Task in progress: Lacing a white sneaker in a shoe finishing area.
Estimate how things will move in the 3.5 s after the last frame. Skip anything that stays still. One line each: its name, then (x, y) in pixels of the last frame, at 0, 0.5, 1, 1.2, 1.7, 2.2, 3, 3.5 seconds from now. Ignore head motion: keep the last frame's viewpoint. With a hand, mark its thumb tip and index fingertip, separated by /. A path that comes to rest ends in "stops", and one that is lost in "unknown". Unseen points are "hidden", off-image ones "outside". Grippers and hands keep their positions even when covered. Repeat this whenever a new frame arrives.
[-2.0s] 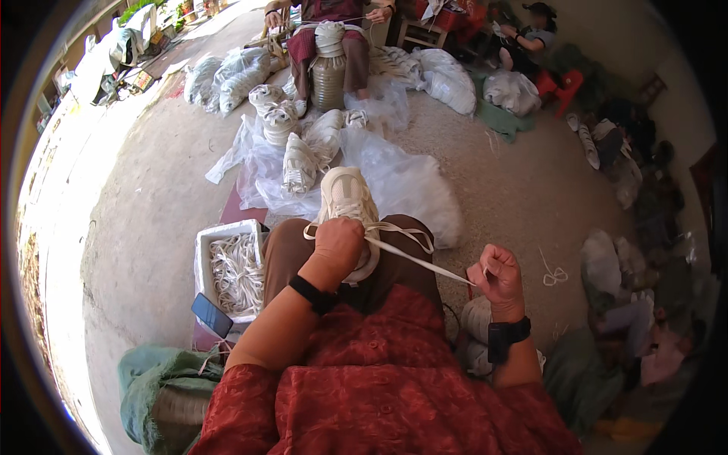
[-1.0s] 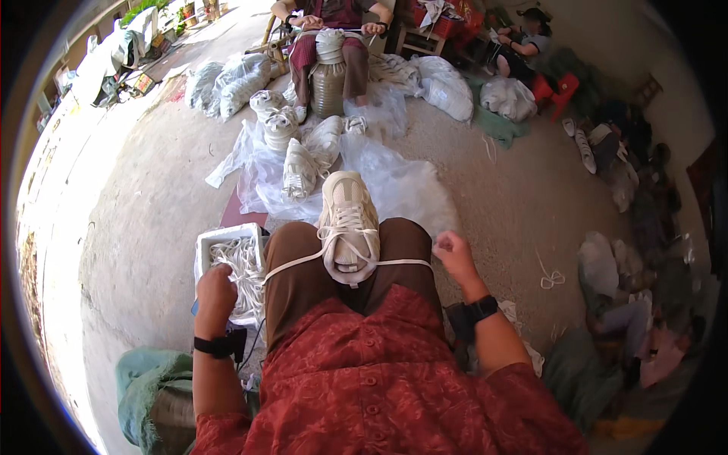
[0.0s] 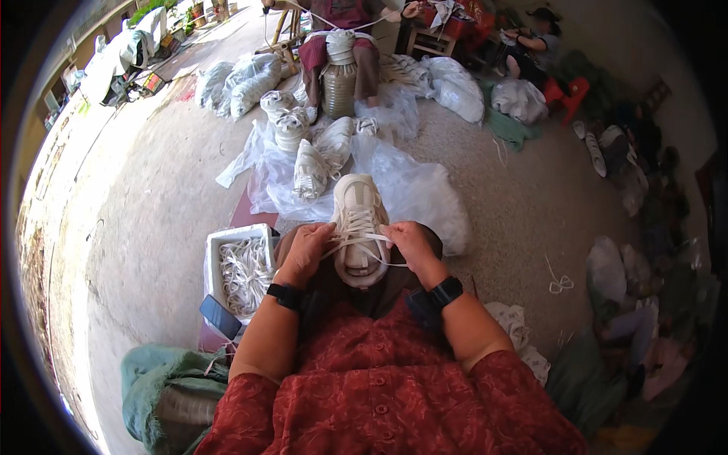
left hand: (333, 221)/(342, 233) (298, 247)/(295, 250) (264, 263)/(263, 256) (213, 262)/(213, 257) (191, 307)/(190, 308) (309, 273)/(309, 275) (342, 240)/(341, 241) (345, 240)/(342, 242)
right hand: (381, 230)/(383, 238) (420, 254)/(424, 255) (482, 258)/(486, 257) (519, 247)/(522, 246) (547, 270)/(548, 269) (400, 262)/(406, 264) (377, 237)/(384, 238) (381, 247)/(384, 249)

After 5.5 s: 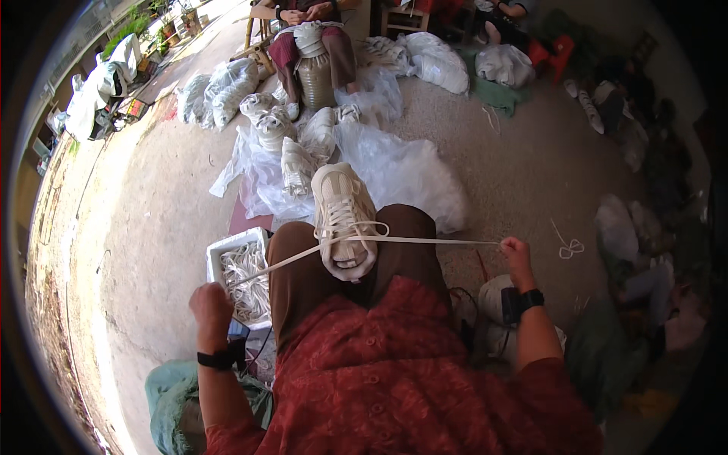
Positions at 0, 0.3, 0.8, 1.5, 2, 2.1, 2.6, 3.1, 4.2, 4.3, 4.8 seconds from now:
white shoelace: (346, 235) (345, 232) (346, 231) (346, 233) (347, 231) (347, 231) (348, 232) (345, 237) (346, 236) (343, 236) (342, 221)
left hand: (233, 294)/(231, 296) (262, 274)/(262, 266) (327, 221)/(330, 225) (325, 227)/(327, 234) (326, 228)/(326, 236) (324, 229)/(325, 238) (323, 230)/(322, 242) (271, 245)/(265, 248) (287, 257)/(284, 256) (309, 246)/(308, 248) (333, 240)/(328, 241)
right hand: (491, 248)/(491, 250) (417, 234)/(416, 222) (369, 218)/(368, 214) (366, 223)/(367, 222) (376, 221)/(379, 218) (377, 220)/(380, 218) (373, 233)/(375, 233) (424, 224)/(427, 217) (381, 236)/(383, 234) (365, 235)/(368, 234) (354, 233)/(357, 234)

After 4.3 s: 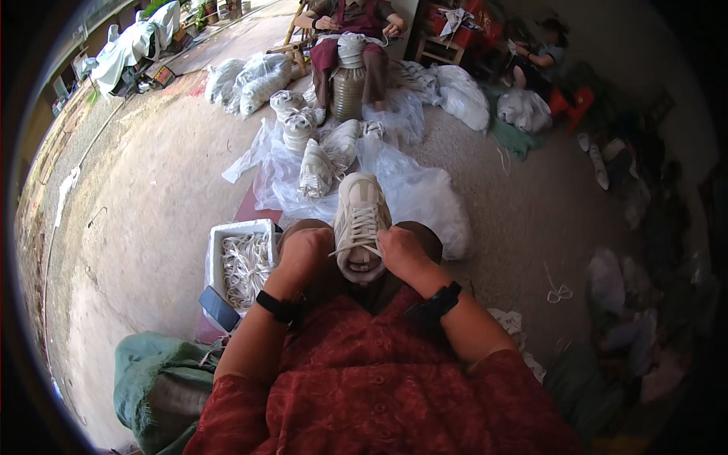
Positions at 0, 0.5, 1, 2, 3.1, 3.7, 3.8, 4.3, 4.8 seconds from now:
white shoelace: (362, 240) (363, 226) (370, 226) (367, 228) (364, 236) (364, 235) (365, 235) (366, 230) (364, 229)
left hand: (328, 243)/(326, 245) (351, 243)/(346, 243) (360, 226)/(354, 226) (353, 234)/(339, 233) (251, 258)/(251, 257) (269, 261)/(268, 267) (307, 266)/(304, 269) (374, 266)/(372, 265) (371, 266)/(372, 266)
right hand: (382, 243)/(384, 244) (372, 240)/(374, 242) (377, 238)/(380, 231) (379, 238)/(389, 238) (471, 239)/(472, 240) (430, 266)/(435, 268) (401, 258)/(409, 261) (390, 242)/(395, 244) (380, 241)/(385, 241)

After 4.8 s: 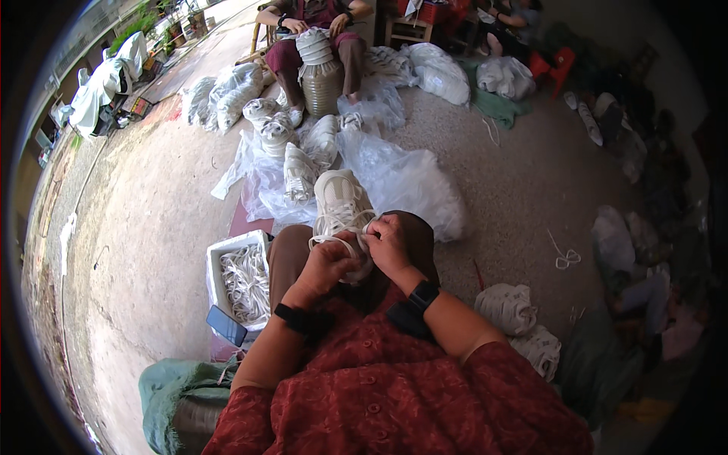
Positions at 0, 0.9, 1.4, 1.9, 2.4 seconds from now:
left hand: (357, 264)/(358, 264) (318, 256)/(317, 265) (326, 241)/(324, 242) (330, 243)/(328, 243) (328, 255)/(325, 254)
right hand: (364, 236)/(369, 236) (362, 245)/(363, 245) (347, 253)/(339, 244) (348, 254)/(339, 244) (334, 251)/(335, 251)

